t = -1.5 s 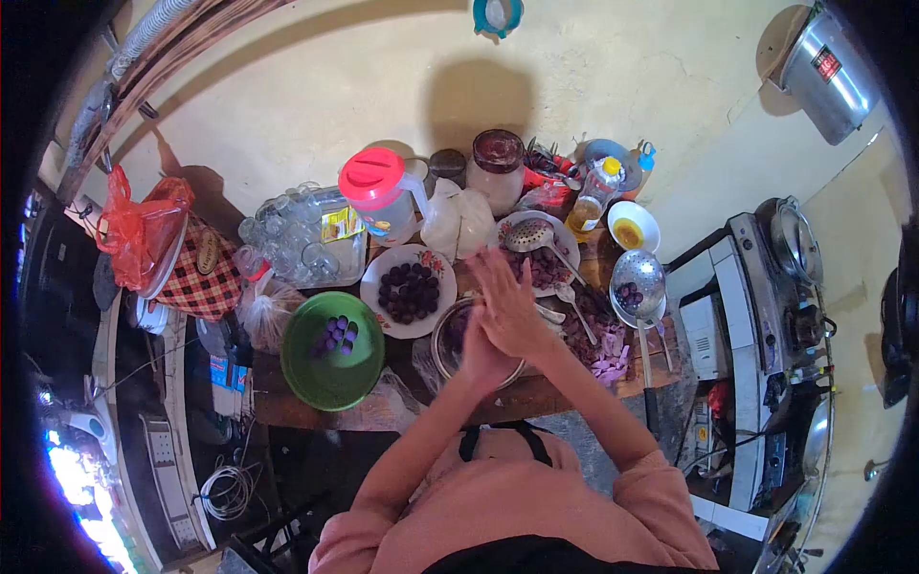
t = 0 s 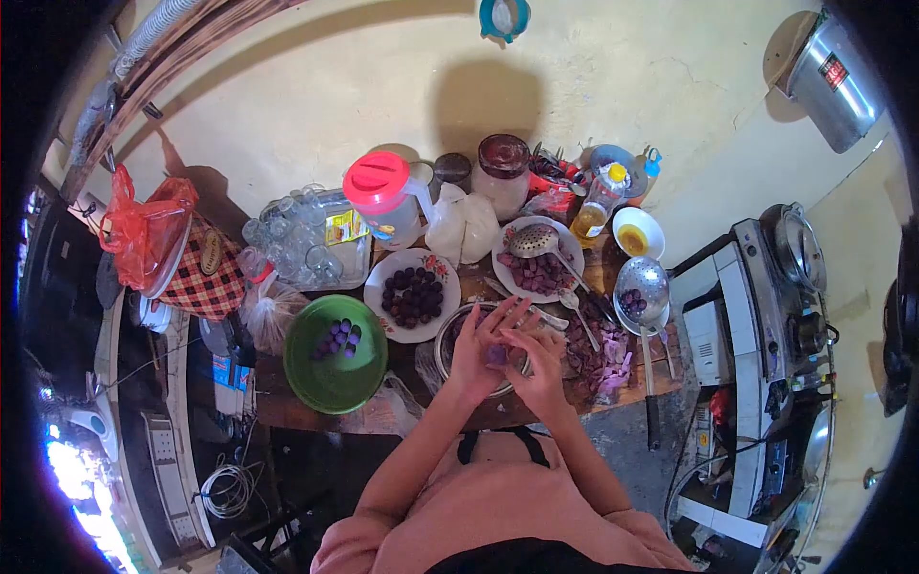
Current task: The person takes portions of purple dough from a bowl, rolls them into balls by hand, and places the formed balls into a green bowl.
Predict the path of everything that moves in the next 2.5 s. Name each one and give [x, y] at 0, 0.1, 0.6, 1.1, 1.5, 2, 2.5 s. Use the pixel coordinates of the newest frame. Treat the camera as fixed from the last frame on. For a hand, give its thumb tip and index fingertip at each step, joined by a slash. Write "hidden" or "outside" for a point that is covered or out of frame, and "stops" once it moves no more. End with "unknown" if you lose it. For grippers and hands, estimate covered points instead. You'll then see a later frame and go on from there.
purple dough ball: [495, 354] [496, 353] [397, 352] [330, 348] [329, 354] hidden hidden
left hand: [477, 307]/[516, 298] [485, 318]/[515, 308] [449, 336]/[461, 333] [332, 345]/[330, 364] [329, 349]/[332, 366] [289, 368]/[286, 361] [269, 383]/[270, 376]
right hand: [507, 363]/[507, 334] [507, 361]/[509, 331] [502, 361]/[509, 322] [521, 351]/[522, 326] [521, 340]/[523, 320] [466, 341]/[461, 302] [472, 340]/[457, 320]

